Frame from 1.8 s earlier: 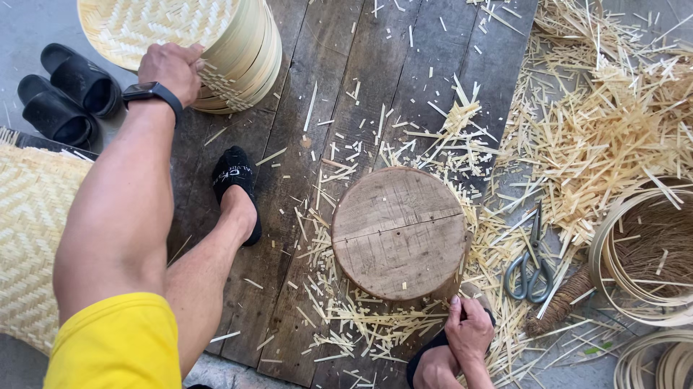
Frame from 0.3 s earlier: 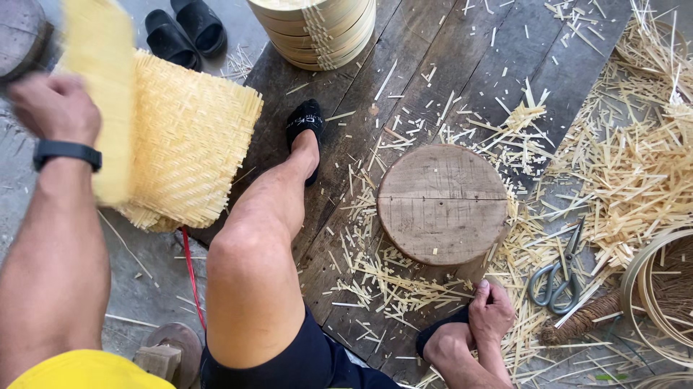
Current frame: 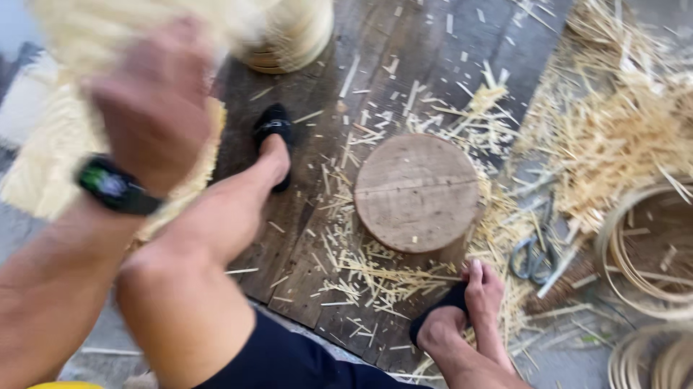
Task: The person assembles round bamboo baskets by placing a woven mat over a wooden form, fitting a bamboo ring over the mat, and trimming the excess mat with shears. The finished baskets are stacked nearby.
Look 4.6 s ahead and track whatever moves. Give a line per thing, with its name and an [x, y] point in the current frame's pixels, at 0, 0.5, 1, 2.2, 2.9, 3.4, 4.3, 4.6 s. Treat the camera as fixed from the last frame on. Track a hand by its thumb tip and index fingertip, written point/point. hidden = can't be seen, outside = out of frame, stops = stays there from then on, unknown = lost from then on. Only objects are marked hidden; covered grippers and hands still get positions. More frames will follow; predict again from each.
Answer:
woven bamboo mat (basket body): [141, 32] [409, 204] [410, 208] [399, 208] [395, 203] [415, 205] stops
bamboo ring: hidden hidden hidden hidden outside outside [466, 222] [472, 199]
left hand: [185, 84]/[187, 78] [384, 217]/[374, 187] [357, 191]/[343, 179] [358, 192]/[349, 175] [361, 189]/[344, 174] [421, 196]/[406, 147] [390, 152]/[385, 179] [374, 159]/[383, 188]
right hand: [475, 258]/[468, 259] [458, 249]/[461, 244] [404, 247]/[422, 216] [572, 269]/[600, 269] [633, 323]/[647, 331] outside [615, 218]/[590, 244] [596, 208]/[571, 229]

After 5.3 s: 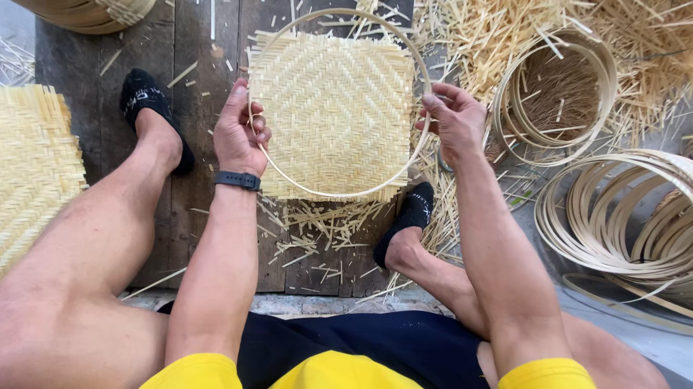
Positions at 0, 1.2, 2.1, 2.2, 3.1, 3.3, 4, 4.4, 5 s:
woven bamboo mat (basket body): [331, 117] [331, 117] [331, 117] [336, 111] [343, 121] [339, 124] [334, 132] [338, 115] [329, 124]
bamboo ring: [339, 104] [336, 123] [334, 120] [336, 118] [343, 122] [339, 125] [334, 134] [337, 117] [328, 126]
left hand: [239, 92]/[245, 82] [271, 126]/[264, 121] [268, 103]/[259, 94] [303, 66]/[296, 51] [339, 43]/[328, 64] [340, 47]/[337, 57] [281, 71]/[278, 98] [249, 90]/[245, 94] [243, 107]/[258, 111]
right hand: [426, 98]/[429, 86] [402, 125]/[408, 120] [353, 145]/[375, 101] [307, 191]/[317, 136] [361, 48]/[363, 60] [383, 40]/[383, 64] [405, 74]/[401, 91] [503, 94]/[525, 111] [415, 111]/[389, 116]

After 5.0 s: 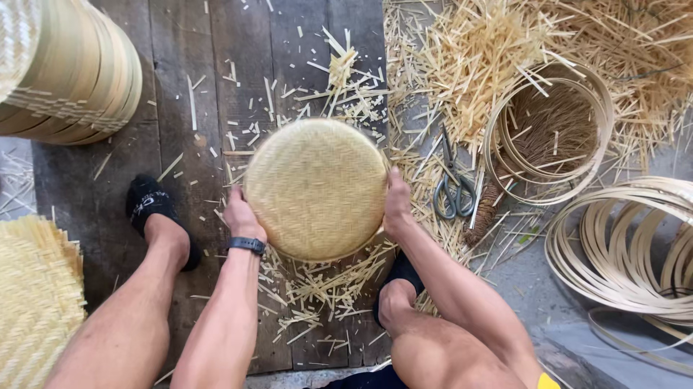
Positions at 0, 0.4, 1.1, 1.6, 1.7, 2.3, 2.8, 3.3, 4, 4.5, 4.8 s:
woven bamboo mat (basket body): [317, 189] [332, 195] [334, 207] [336, 212] [335, 205] [332, 202] [329, 203] [331, 206] [328, 215] stops
bamboo ring: [317, 191] [332, 197] [334, 209] [335, 213] [333, 207] [330, 202] [328, 203] [331, 206] [328, 215] stops
round wooden form: [317, 191] [332, 197] [332, 209] [334, 213] [332, 207] [330, 201] [328, 202] [331, 204] [329, 214] stops
metal shears: [452, 184] [452, 184] [452, 184] [448, 174] [446, 172] [429, 222] [404, 186] [394, 172] [408, 189] [401, 184] [398, 180]
left hand: [235, 183]/[251, 184] [242, 174]/[270, 172] [317, 219]/[295, 187] [371, 195]/[317, 170] [374, 215]/[348, 165] [370, 217]/[361, 174] [367, 220]/[360, 175] [360, 236]/[369, 191] [375, 226]/[330, 198] [363, 250]/[346, 203] [353, 259]/[347, 211]
right hand: [399, 168]/[375, 174] [408, 167]/[388, 174] [345, 204]/[344, 166] [431, 201]/[459, 183] [428, 204]/[460, 191] [421, 233]/[438, 225] [405, 193]/[425, 184] [403, 185]/[418, 177] [413, 195]/[430, 183] [410, 189]/[421, 179] [405, 188]/[419, 181]

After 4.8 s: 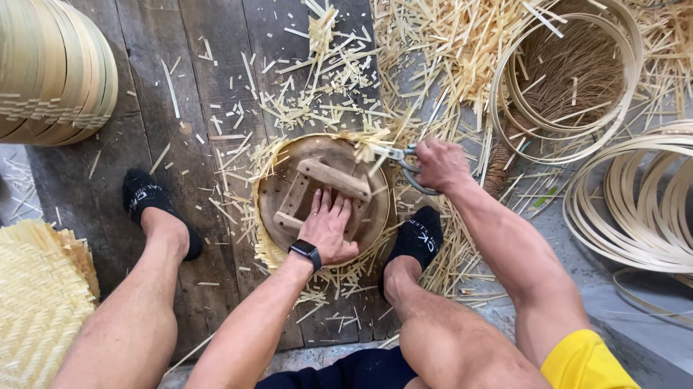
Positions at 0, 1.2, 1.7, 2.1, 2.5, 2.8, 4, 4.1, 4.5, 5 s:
woven bamboo mat (basket body): [323, 201] [309, 201] [311, 196] [316, 197] [314, 198] [314, 198] [324, 204] [323, 203] [325, 206] [320, 211]
metal shears: [401, 158] [378, 155] [367, 152] [382, 152] [399, 168] [384, 164] [380, 157] [377, 154] [375, 154] [374, 160]
left hand: [355, 245]/[347, 195] [356, 216]/[319, 168] [351, 228]/[330, 171] [342, 241]/[347, 185] [352, 202]/[306, 184] [357, 211]/[319, 178] [354, 242]/[342, 190] [351, 242]/[342, 190] [338, 255]/[347, 201] [318, 261]/[346, 217]
right hand: [410, 166]/[425, 157] [393, 169]/[409, 150] [382, 156]/[394, 137] [390, 164]/[406, 144] [402, 173]/[419, 155] [388, 168]/[408, 159] [392, 166]/[410, 147] [392, 164]/[406, 151] [399, 166]/[404, 143] [402, 167]/[407, 151]

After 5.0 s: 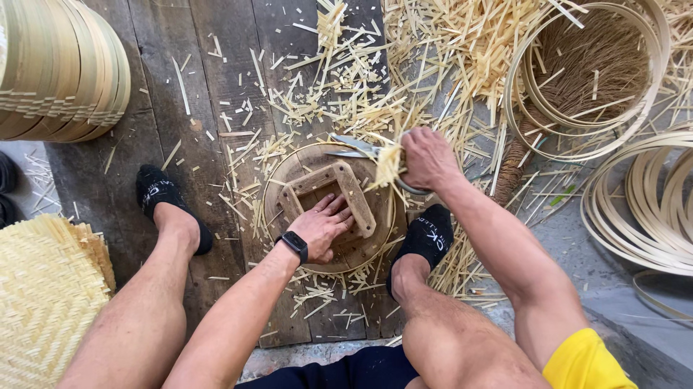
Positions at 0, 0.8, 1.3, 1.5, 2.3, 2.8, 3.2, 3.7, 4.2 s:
woven bamboo mat (basket body): [329, 207] [330, 209] [332, 205] [333, 203] [334, 190] [335, 180] [340, 167] [312, 145] [294, 133]
bamboo ring: [329, 207] [330, 209] [332, 205] [333, 203] [334, 190] [335, 180] [340, 167] [320, 144] [294, 133]
round wooden form: [329, 207] [330, 209] [334, 205] [335, 203] [334, 190] [335, 180] [340, 167] [331, 144] [422, 205]
metal shears: [384, 157] [470, 134] [476, 129] stops
left hand: [327, 257]/[355, 213] [342, 196]/[329, 208] [366, 148]/[355, 145] [362, 140]/[354, 140] [271, 184]/[266, 187] [293, 220]/[293, 224] [338, 235]/[333, 236] [318, 213]/[289, 198] [234, 162]/[229, 147]
right hand: [412, 163]/[418, 147] [455, 158]/[485, 140] [392, 193]/[396, 193] [393, 190]/[398, 191] [395, 178]/[401, 168] [400, 185]/[404, 180] [403, 185]/[407, 183] [356, 171]/[355, 144] [490, 190]/[440, 165]

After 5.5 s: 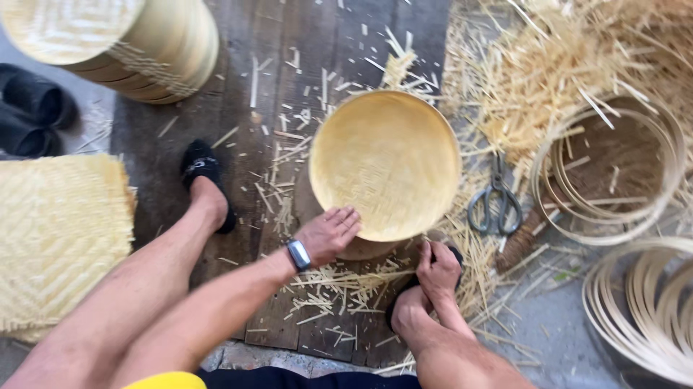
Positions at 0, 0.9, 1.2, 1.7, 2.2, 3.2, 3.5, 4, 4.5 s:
woven bamboo mat (basket body): [384, 165] outside outside [85, 11] [85, 11] hidden hidden hidden hidden
bamboo ring: [384, 165] outside outside [85, 11] [85, 11] hidden hidden hidden hidden
square woven bamboo mat: [60, 238] [60, 238] [60, 238] [60, 238] outside [273, 191] [361, 204] [365, 200] [380, 183]
left hand: [339, 235]/[358, 219] [126, 51]/[122, 34] [128, 56]/[119, 39] [160, 217]/[77, 179] [80, 249]/[76, 248] [297, 257]/[290, 260] [338, 243]/[329, 235] [309, 200]/[302, 198] [342, 147]/[300, 88]
right hand: [425, 243]/[422, 245] [430, 233]/[432, 235] [431, 232]/[432, 234] [434, 228]/[434, 230] [442, 228]/[439, 228] [460, 221]/[434, 218] [432, 223]/[436, 221] [433, 225]/[439, 217] [397, 297]/[402, 306]

